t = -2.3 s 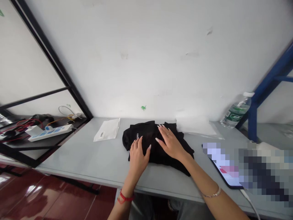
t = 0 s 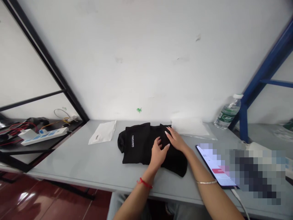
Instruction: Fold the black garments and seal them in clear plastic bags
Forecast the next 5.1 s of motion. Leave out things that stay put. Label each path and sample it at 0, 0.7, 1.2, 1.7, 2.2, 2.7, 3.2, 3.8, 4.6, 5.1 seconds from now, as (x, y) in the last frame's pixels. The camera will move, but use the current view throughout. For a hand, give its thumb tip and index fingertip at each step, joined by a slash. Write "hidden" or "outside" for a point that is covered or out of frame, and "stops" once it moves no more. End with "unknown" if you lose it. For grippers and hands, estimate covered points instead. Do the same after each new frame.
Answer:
black sock-like garment: (164, 138) (156, 135) (153, 144) (153, 144) (153, 144) (152, 144) (166, 127) (153, 138) (152, 145) (154, 142)
clear plastic bag with label: (103, 133) (103, 133) (101, 133) (97, 133) (93, 133) (88, 133) (146, 125) (144, 130) (147, 128) (145, 127)
left hand: (169, 144)/(162, 137) (155, 133)/(155, 132) (115, 131)/(112, 127) (107, 133)/(105, 134) (103, 133)/(102, 133) (96, 131)/(98, 132) (143, 128)/(143, 129) (147, 136)/(147, 139) (145, 133)/(147, 133) (146, 134)/(147, 139)
right hand: (166, 133)/(165, 128) (158, 144)/(153, 129) (163, 149)/(148, 136) (164, 150)/(149, 136) (163, 150)/(149, 136) (164, 150)/(148, 136) (172, 138)/(167, 121) (159, 142)/(151, 134) (162, 149)/(147, 140) (164, 146)/(151, 132)

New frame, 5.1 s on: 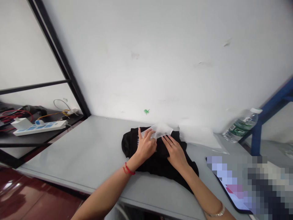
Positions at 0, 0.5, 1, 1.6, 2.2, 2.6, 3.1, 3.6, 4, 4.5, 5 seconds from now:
black sock-like garment: (162, 149) (162, 149) (160, 147) (161, 146) (159, 145) (157, 143) (157, 143) (156, 141) stops
clear plastic bag with label: (158, 131) (161, 134) (158, 134) (158, 135) (158, 136) (155, 136) (155, 137) stops
left hand: (155, 139)/(155, 144) (158, 143)/(160, 145) (155, 141)/(157, 142) (158, 145)/(162, 147) (155, 141)/(155, 145) (158, 141)/(157, 145) (161, 145)/(160, 143) (161, 153)/(164, 139) (156, 150)/(163, 140) (157, 147)/(163, 139) (153, 155)/(163, 138)
right hand: (172, 154)/(160, 137) (167, 153)/(159, 142) (167, 155)/(158, 141) (168, 151)/(156, 146) (163, 148)/(158, 145) (162, 146)/(156, 143) (165, 149)/(158, 144) (169, 146)/(166, 138) (168, 142)/(171, 136) (166, 147)/(163, 144) (168, 146)/(165, 140)

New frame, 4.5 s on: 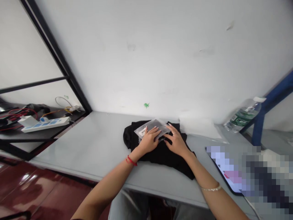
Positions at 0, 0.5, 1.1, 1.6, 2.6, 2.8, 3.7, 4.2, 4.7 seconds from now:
black sock-like garment: (156, 130) (157, 131) (156, 129) (156, 128) (105, 125) (105, 124) (114, 124) stops
clear plastic bag with label: (152, 129) (154, 130) (153, 127) (154, 126) (102, 127) (102, 126) (111, 125) stops
left hand: (157, 138)/(163, 131) (154, 145)/(163, 130) (146, 136)/(157, 126) (149, 131)/(158, 130) (109, 134)/(112, 126) (111, 132)/(112, 125) (148, 157)/(151, 139) (143, 152)/(151, 149) (142, 137)/(141, 136)
right hand: (166, 138)/(163, 135) (168, 137)/(165, 131) (170, 136)/(167, 125) (168, 136)/(164, 126) (159, 145)/(156, 134) unknown

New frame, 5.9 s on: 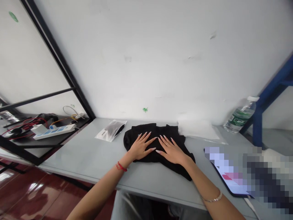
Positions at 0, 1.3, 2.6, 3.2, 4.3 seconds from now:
black sock-like garment: (156, 141) (156, 140) (160, 149) (160, 148) (150, 149)
left hand: (154, 150)/(157, 138) (148, 132)/(147, 129) (162, 167)/(161, 143) (158, 159)/(156, 141) (132, 142)/(129, 146)
right hand: (157, 150)/(158, 138) (173, 135)/(170, 131) (172, 143)/(169, 137) (173, 144)/(172, 144) (161, 146)/(155, 140)

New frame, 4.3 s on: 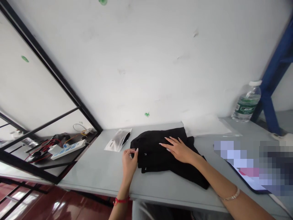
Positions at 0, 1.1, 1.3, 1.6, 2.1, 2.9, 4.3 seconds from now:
black sock-like garment: (158, 153) (163, 147) (175, 144) (174, 147) (175, 150) (169, 149) (188, 139)
left hand: (138, 149)/(137, 153) (162, 140)/(162, 139) (179, 147)/(183, 143) (178, 150)/(172, 137) (184, 163)/(174, 144) (161, 163)/(166, 149) (204, 161)/(204, 146)
right hand: (168, 149)/(161, 144) (170, 137)/(162, 137) (179, 128)/(170, 130) (172, 135)/(172, 132) (178, 140)/(176, 134) (172, 140)/(168, 138) (190, 125)/(188, 127)

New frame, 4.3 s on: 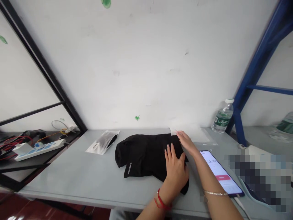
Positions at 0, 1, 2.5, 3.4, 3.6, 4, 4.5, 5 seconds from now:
black sock-like garment: (173, 145) (161, 142) (153, 155) (152, 154) (152, 153) (148, 155) stops
clear plastic bag: (189, 134) (189, 134) (184, 133) (185, 133) (170, 130) (153, 140) (153, 140) (150, 135)
left hand: (185, 168)/(186, 153) (160, 138)/(160, 142) (164, 167)/(167, 150) (164, 165)/(166, 150) (162, 161)/(163, 145) (149, 147)/(153, 142) (149, 150)/(154, 144) (140, 141)/(144, 138)
right hand: (176, 132)/(175, 134) (166, 140)/(165, 131) (180, 141)/(181, 137) (185, 135)/(184, 134) (174, 137)/(170, 135) (154, 148)/(149, 146) stops

